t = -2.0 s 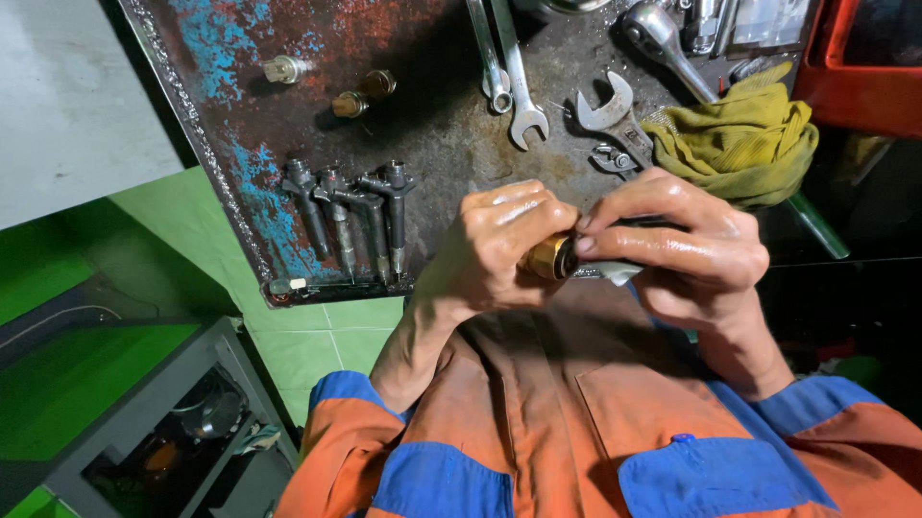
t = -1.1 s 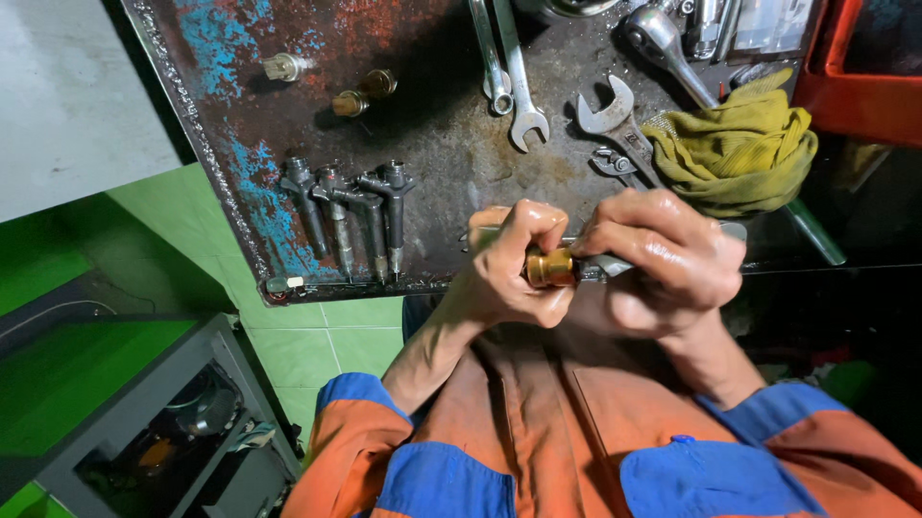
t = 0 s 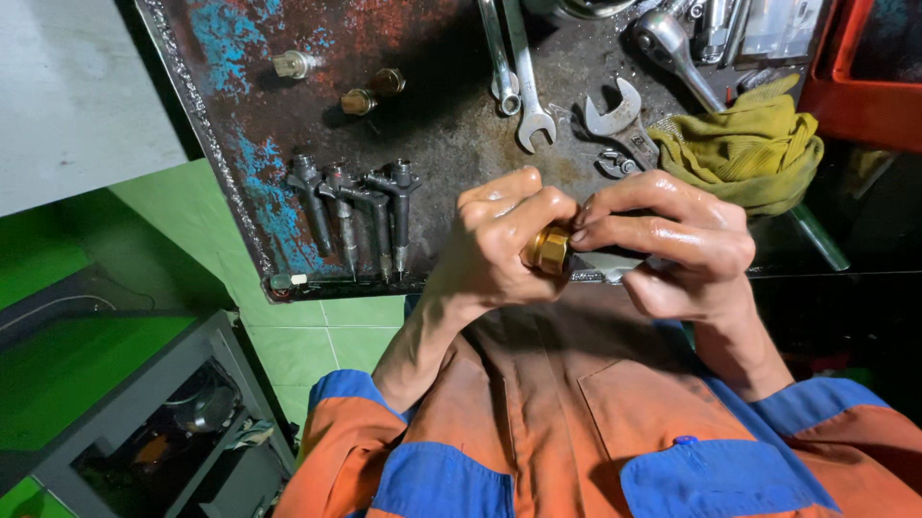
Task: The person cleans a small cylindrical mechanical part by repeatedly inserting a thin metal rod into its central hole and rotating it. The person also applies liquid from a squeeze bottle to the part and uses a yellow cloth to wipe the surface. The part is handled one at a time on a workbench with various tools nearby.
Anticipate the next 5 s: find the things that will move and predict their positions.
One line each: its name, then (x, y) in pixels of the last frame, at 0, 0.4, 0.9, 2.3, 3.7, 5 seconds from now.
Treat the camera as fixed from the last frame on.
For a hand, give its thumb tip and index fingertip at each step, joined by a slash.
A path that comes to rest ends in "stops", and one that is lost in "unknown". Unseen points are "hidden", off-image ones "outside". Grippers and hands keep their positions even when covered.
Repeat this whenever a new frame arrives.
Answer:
brass cylindrical part: (549, 250) (565, 273) (559, 261) (538, 266) (544, 233) (522, 197)
small gray sandpaper piece: (611, 263) (631, 278) (617, 274) (600, 273) (606, 229) (726, 155)
left hand: (573, 223)/(564, 230) (562, 288)/(566, 269) (544, 280)/(546, 275) (546, 258)/(548, 256) (582, 191)/(558, 192) (552, 212)/(537, 197)
right hand: (620, 261)/(580, 239) (629, 275)/(595, 263) (621, 241)/(581, 260) (612, 249)/(575, 247) (568, 225)/(577, 218) (689, 218)/(702, 188)

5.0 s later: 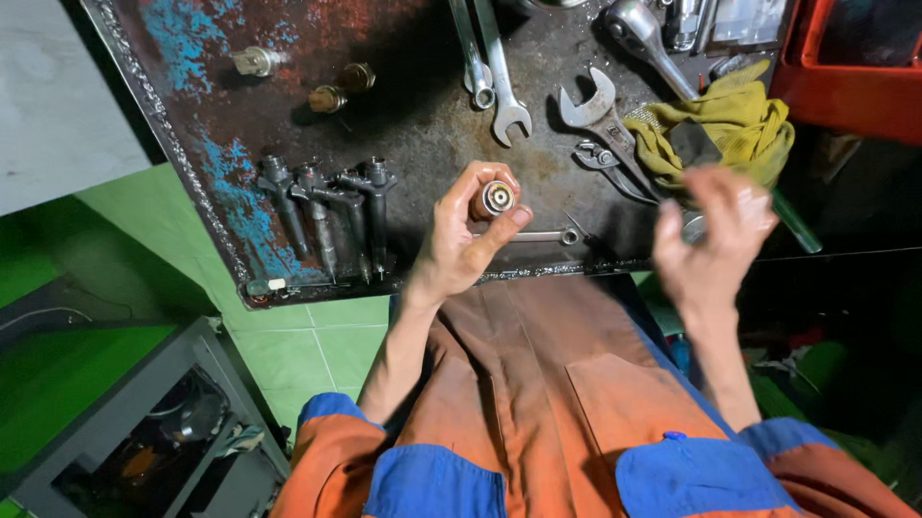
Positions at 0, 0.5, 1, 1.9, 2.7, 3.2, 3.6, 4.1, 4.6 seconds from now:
brass cylindrical part: (496, 199) (538, 249) (544, 247) (536, 224) (535, 217) (533, 211) (532, 209) (521, 208) (506, 256)
thin metal pick with black handle: (591, 239) (582, 258) (572, 278) (551, 263) (558, 262) (548, 248) (546, 240) (548, 235) (562, 259)
left hand: (525, 213)/(511, 197) (574, 243)/(553, 237) (567, 227)/(552, 221) (556, 212)/(540, 190) (563, 214)/(543, 189) (522, 198)/(531, 184) (512, 208)/(528, 176) (524, 206)/(520, 181) (522, 275)/(528, 254)
right hand: (663, 211)/(675, 182) (616, 244)/(602, 231) (592, 295)/(581, 278) (547, 279)/(544, 267) (560, 285)/(562, 273) (540, 261)/(543, 257) (544, 266)/(547, 251) (553, 248)/(550, 234) (568, 263)/(563, 259)

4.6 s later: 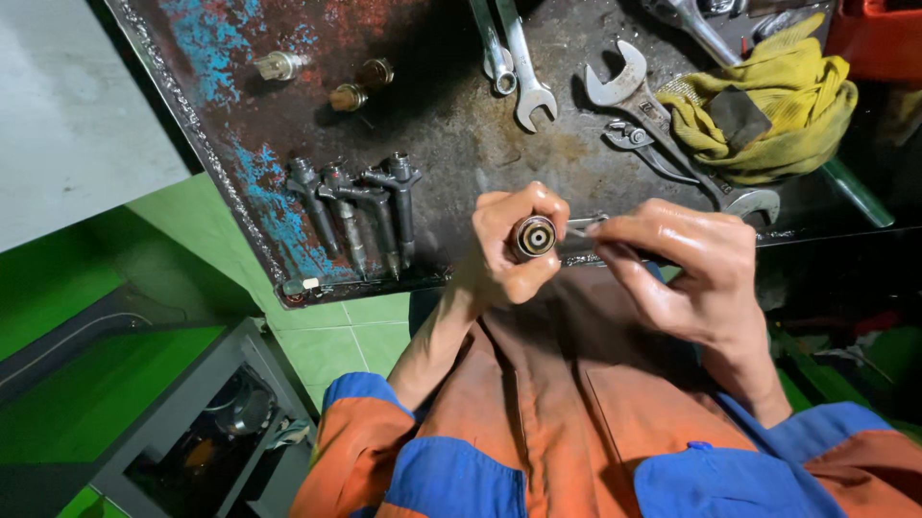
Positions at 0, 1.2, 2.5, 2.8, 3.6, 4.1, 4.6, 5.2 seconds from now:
brass cylindrical part: (533, 237) (550, 225) (543, 200) (541, 188) (548, 180) stops
thin metal pick with black handle: (594, 237) (577, 248) (559, 243) (555, 234) (563, 223) (569, 229) (570, 214) (572, 207)
left hand: (551, 257)/(556, 234) (545, 252)/(557, 236) (556, 200)/(546, 183) (555, 196)/(543, 179) (568, 186)/(542, 146) (558, 176)/(535, 151) (559, 175)/(533, 149) (538, 184)/(544, 166)
right hand: (601, 241)/(594, 238) (593, 268)/(601, 267) (561, 255)/(553, 243) (558, 245)/(553, 238) (562, 237)/(562, 228) (568, 242)/(571, 229) (575, 224)/(571, 212) (573, 213)/(566, 205)

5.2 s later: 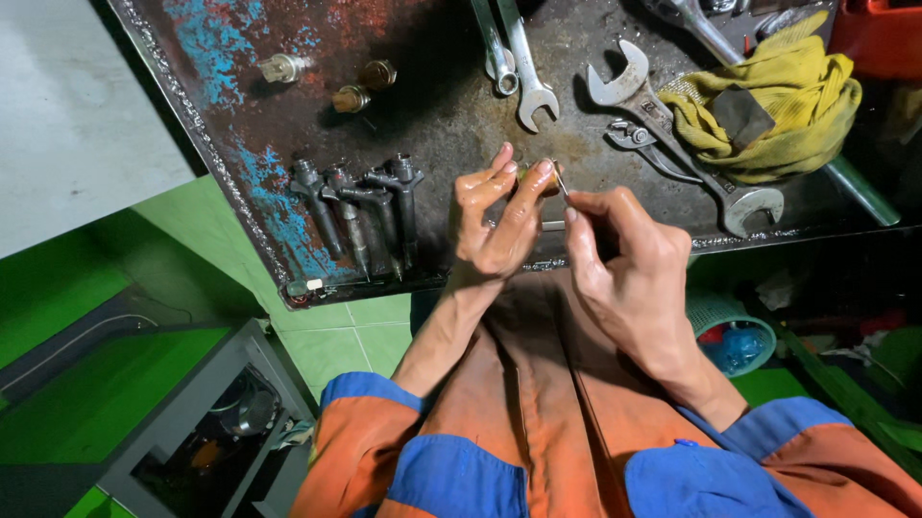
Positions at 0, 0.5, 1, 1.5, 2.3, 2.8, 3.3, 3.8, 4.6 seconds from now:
brass cylindrical part: (547, 178) (532, 167) (557, 202) (564, 224) (600, 201) (592, 201) (593, 235) (582, 238) (581, 226)
small gray sandpaper piece: (740, 117) (740, 117) (740, 117) (740, 117) (740, 117) (723, 148) (649, 236) (627, 248) (617, 249)
thin metal pick with black handle: (575, 210) (624, 139) hidden hidden (622, 229) stops
left hand: (541, 187)/(546, 169) (536, 166)/(521, 141) (543, 195)/(566, 195) (548, 194)/(544, 193) (595, 202)/(612, 202) (620, 223)/(607, 208) (619, 271)/(602, 262) (601, 260)/(597, 245) (597, 244)/(593, 233)
right hand: (576, 216)/(569, 208) (610, 144)/(607, 135) (551, 234)/(558, 177) (563, 246)/(564, 215) (649, 197)/(666, 159) (710, 160)/(702, 150) (626, 257)/(618, 234) (602, 257)/(602, 240) (609, 239)/(610, 239)

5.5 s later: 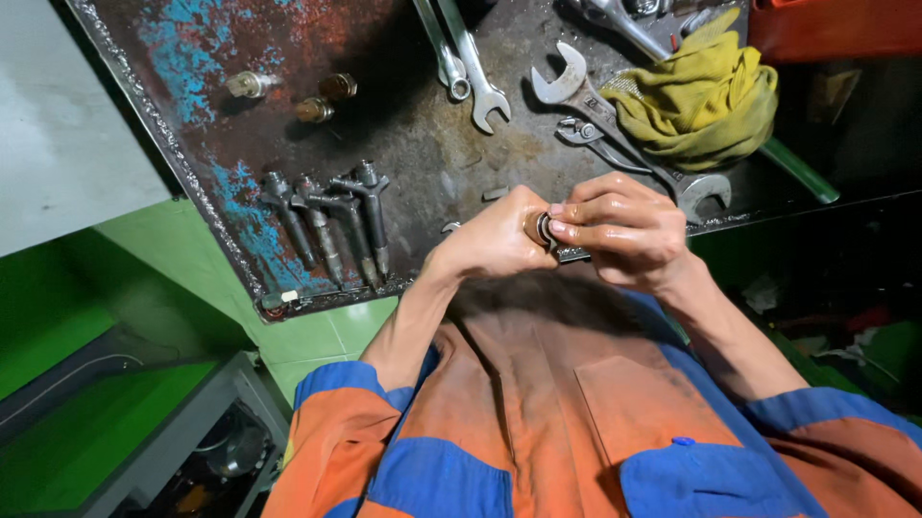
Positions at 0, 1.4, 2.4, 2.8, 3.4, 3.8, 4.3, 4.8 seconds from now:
brass cylindrical part: (542, 229) (549, 227) (496, 208) (504, 198) (528, 209) (530, 208) (553, 203) (546, 208)
small gray sandpaper piece: (571, 248) (576, 219) (606, 210) (638, 132) (617, 130) stops
left hand: (551, 261)/(543, 255) (566, 250)/(562, 240) (536, 218)/(529, 223) (520, 193)/(516, 201) (570, 223)/(549, 198) (539, 191)/(525, 172) (546, 206)/(570, 171) (538, 209)/(564, 184)
right hand: (568, 222)/(551, 237) (567, 218)/(568, 213) (576, 209)/(578, 207) (631, 140)/(637, 119) (527, 226)/(538, 195) (531, 228)/(542, 193) (570, 222)/(588, 180) (550, 230)/(570, 196)

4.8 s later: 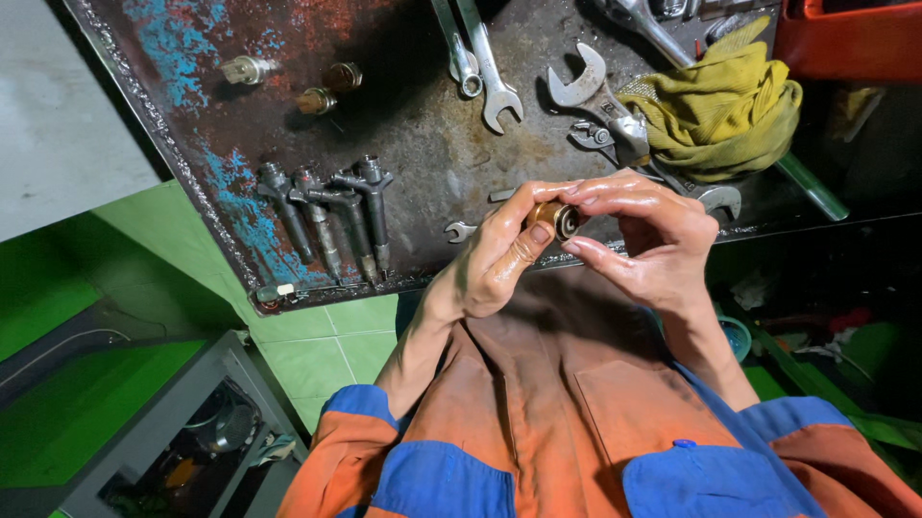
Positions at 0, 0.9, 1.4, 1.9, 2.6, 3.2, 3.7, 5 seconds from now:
brass cylindrical part: (556, 220) (540, 200) (539, 188) (537, 175) (549, 171) (552, 174) (559, 178) (521, 168)
thin metal pick with black handle: hidden hidden (566, 222) (559, 206) (567, 203) (573, 209) (568, 208) (615, 167)
left hand: (547, 223)/(575, 195) (521, 206)/(561, 177) (519, 201)/(559, 170) (525, 191)/(554, 154) (536, 185)/(564, 153) (533, 191)/(564, 157) (540, 195)/(569, 161) (509, 186)/(528, 144)
right hand: (559, 243)/(582, 210) (579, 232)/(566, 203) (573, 243)/(556, 223) (563, 222)/(550, 220) (575, 230)/(560, 202) (583, 241)/(563, 214) (581, 234)/(563, 209) (594, 167)/(622, 111)

